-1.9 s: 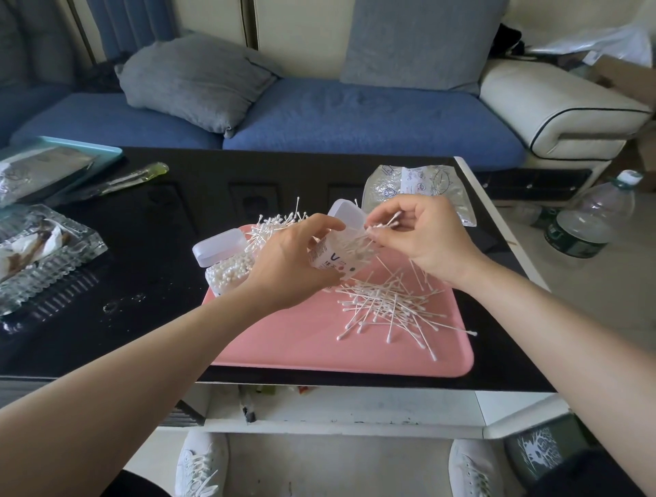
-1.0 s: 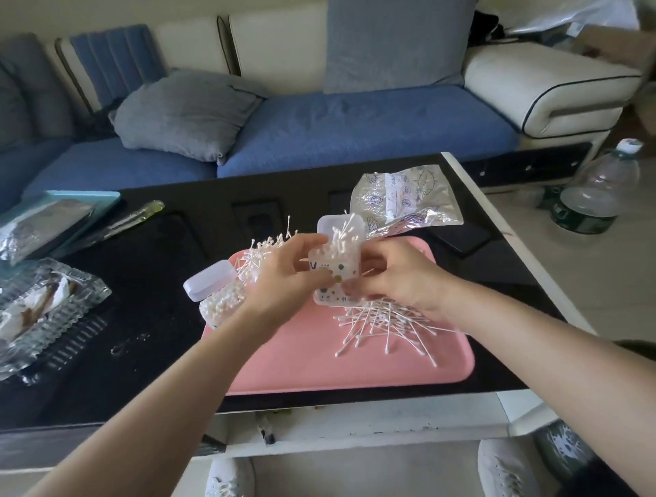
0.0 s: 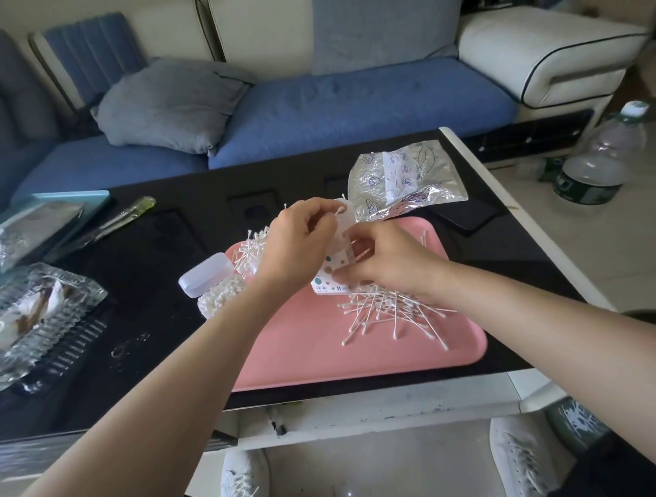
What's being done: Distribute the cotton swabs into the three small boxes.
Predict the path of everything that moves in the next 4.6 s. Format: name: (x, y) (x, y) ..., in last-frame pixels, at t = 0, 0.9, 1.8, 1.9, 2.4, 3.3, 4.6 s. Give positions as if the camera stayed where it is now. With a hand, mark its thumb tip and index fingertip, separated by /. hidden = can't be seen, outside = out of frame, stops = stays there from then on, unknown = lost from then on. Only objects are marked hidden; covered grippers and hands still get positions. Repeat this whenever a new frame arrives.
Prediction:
polka-dot flip-lid swab box: (332, 266) (336, 262) (336, 256) (338, 256) (349, 227) (327, 240) (327, 253)
bunch of white cotton swabs: hidden hidden (336, 240) (339, 240) (350, 217) (344, 241) (360, 249)
left hand: (325, 218)/(344, 212) (323, 227)/(330, 215) (313, 223)/(318, 215) (324, 231)/(330, 223) (325, 231)/(345, 202) (324, 262)/(323, 210) (339, 278)/(336, 225)
right hand: (336, 280)/(335, 251) (342, 277)/(336, 242) (346, 272)/(346, 240) (344, 269)/(344, 236) (348, 244)/(359, 217) (335, 258)/(334, 214) (331, 280)/(324, 249)

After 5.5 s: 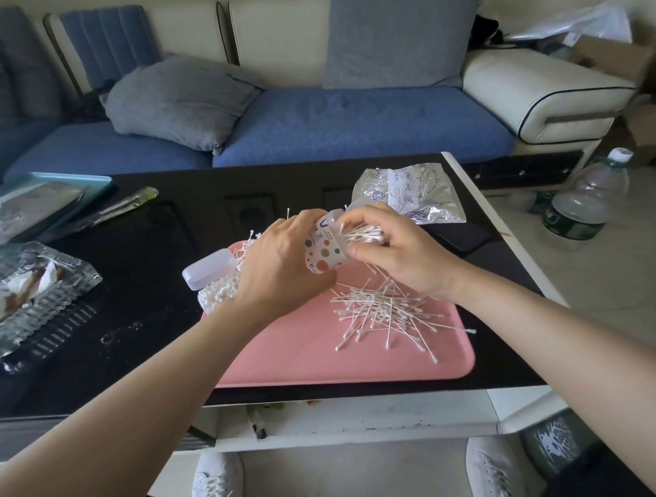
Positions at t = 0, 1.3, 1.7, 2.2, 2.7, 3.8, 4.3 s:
polka-dot flip-lid swab box: (324, 246) (330, 235) (333, 240) (336, 238) (327, 232) (335, 247) (339, 257)
bunch of white cotton swabs: (360, 235) hidden (353, 236) (358, 234) hidden (362, 250) (370, 256)
left hand: (331, 270)/(325, 219) (334, 260)/(318, 212) (328, 264)/(322, 214) (330, 261)/(325, 210) (322, 253)/(313, 205) (341, 268)/(338, 214) (354, 278)/(350, 226)
right hand: (346, 246)/(334, 234) (356, 269)/(346, 201) (373, 228)/(369, 221) (383, 221)/(374, 208) (378, 251)/(361, 209) (380, 275)/(341, 238) (364, 279)/(378, 267)

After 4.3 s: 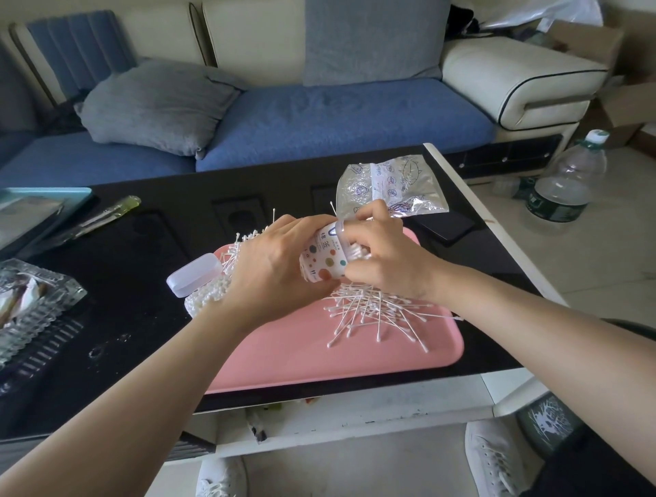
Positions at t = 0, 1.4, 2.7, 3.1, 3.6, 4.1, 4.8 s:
polka-dot flip-lid swab box: (324, 254) (304, 237) (297, 244) (298, 246) (298, 248) (299, 243) (324, 260)
bunch of white cotton swabs: (369, 306) (369, 306) (345, 304) (335, 306) (342, 292) (372, 268) (387, 205)
left hand: (340, 274)/(333, 222) (311, 263)/(285, 216) (305, 271)/(280, 222) (305, 273)/(280, 224) (308, 274)/(285, 223) (314, 265)/(288, 219) (340, 288)/(315, 246)
right hand: (349, 274)/(362, 261) (378, 247)/(353, 236) (322, 326)/(352, 279) (323, 324)/(323, 292) (355, 294)/(350, 287) (357, 251)/(350, 262) (380, 181)/(378, 191)

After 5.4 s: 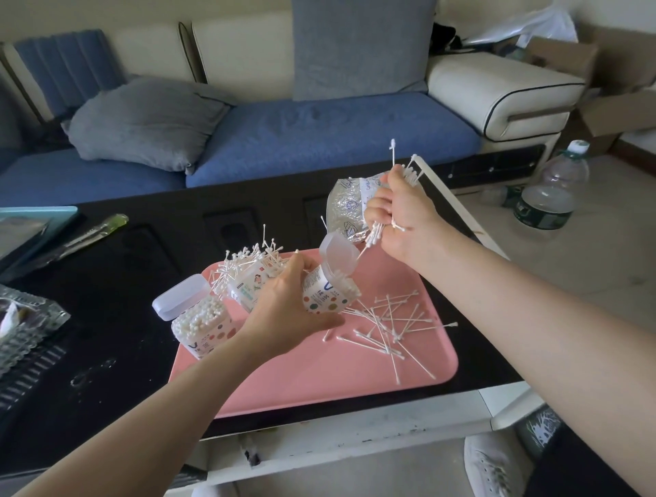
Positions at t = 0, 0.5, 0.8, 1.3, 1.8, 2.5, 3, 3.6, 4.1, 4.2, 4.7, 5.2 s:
polka-dot flip-lid swab box: (328, 288) (339, 284) (339, 280) (341, 282) (330, 274) (318, 264) (306, 269) (307, 273) (307, 275) (308, 275) (300, 264) (303, 268)
bunch of white cotton swabs: (390, 205) (376, 209) (371, 204) (379, 198) (352, 207) (342, 216) (345, 241) (338, 252) (338, 253) (335, 256) (319, 249) (318, 253)
left hand: (344, 321)/(321, 273) (361, 315)/(335, 264) (365, 310)/(335, 260) (365, 315)/(337, 261) (358, 300)/(321, 263) (342, 286)/(305, 253) (321, 292)/(291, 257) (323, 295)/(295, 258) (323, 297)/(297, 261) (327, 295)/(298, 260) (320, 287)/(287, 257) (322, 293)/(291, 262)
right hand: (391, 167)/(380, 180) (372, 177)/(367, 188) (364, 177)/(357, 183) (366, 164)/(357, 170) (343, 188)/(339, 205) (327, 207)/(315, 229) (326, 241)/(324, 237) (335, 243)/(330, 243) (337, 239)/(335, 241) (331, 245)/(329, 248) (334, 247)/(325, 220) (327, 301)/(312, 241)

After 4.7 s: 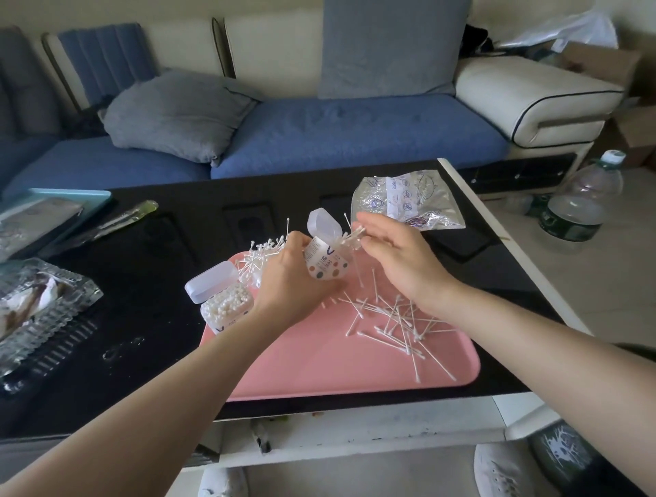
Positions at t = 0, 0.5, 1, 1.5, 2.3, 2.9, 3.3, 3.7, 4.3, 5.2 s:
polka-dot flip-lid swab box: (326, 258) (330, 262) (330, 266) (328, 263) (336, 273) (324, 262) (335, 278) (331, 279) (343, 296) (346, 298)
bunch of white cotton swabs: (346, 244) (345, 248) (344, 252) (343, 255) (353, 263) (352, 268) (351, 272) (346, 278) (353, 285) (363, 295)
left hand: (345, 282)/(314, 251) (346, 288)/(318, 255) (349, 294)/(325, 255) (349, 292)/(323, 253) (352, 303)/(332, 259) (347, 290)/(322, 257) (351, 311)/(340, 264) (347, 313)/(340, 264) (339, 334)/(348, 287) (344, 334)/(345, 293)
right hand: (361, 243)/(353, 216) (352, 295)/(339, 236) (373, 288)/(347, 237) (364, 278)/(368, 217) (369, 244)/(360, 229) (342, 300)/(339, 230) (369, 278)/(350, 240) (364, 275)/(349, 269) (362, 331)/(355, 310) (347, 326)/(349, 309)

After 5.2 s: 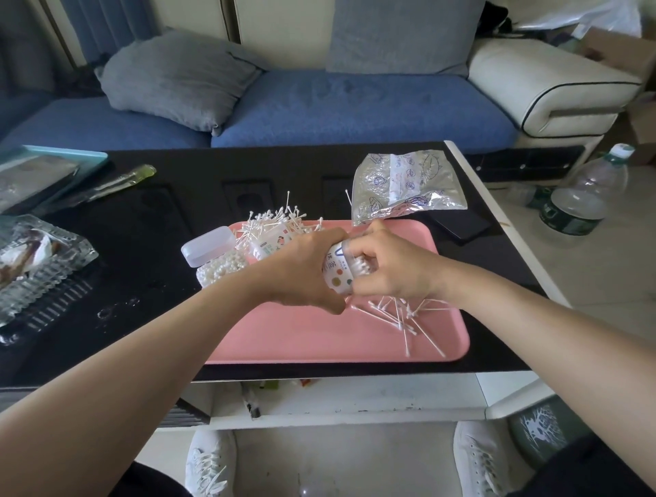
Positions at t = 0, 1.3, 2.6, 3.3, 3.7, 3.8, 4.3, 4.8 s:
polka-dot flip-lid swab box: (343, 270) (331, 248) (326, 248) (329, 254) (327, 258) (325, 258) (320, 245) (339, 255)
small bunch of white cotton swabs: (398, 315) (398, 315) (380, 301) (393, 291) (385, 288) (380, 286) (398, 269) (398, 259)
left hand: (339, 305)/(343, 264) (336, 278)/(328, 236) (332, 278)/(321, 239) (333, 283)/(330, 240) (330, 288)/(330, 244) (328, 287)/(328, 241) (327, 273)/(319, 236) (337, 286)/(343, 236)
right hand: (342, 296)/(346, 281) (361, 298)/(346, 240) (367, 339)/(355, 256) (397, 293)/(400, 289) (397, 289)/(402, 289) (387, 287)/(392, 288) (385, 266)/(385, 272) (385, 259)/(379, 262)

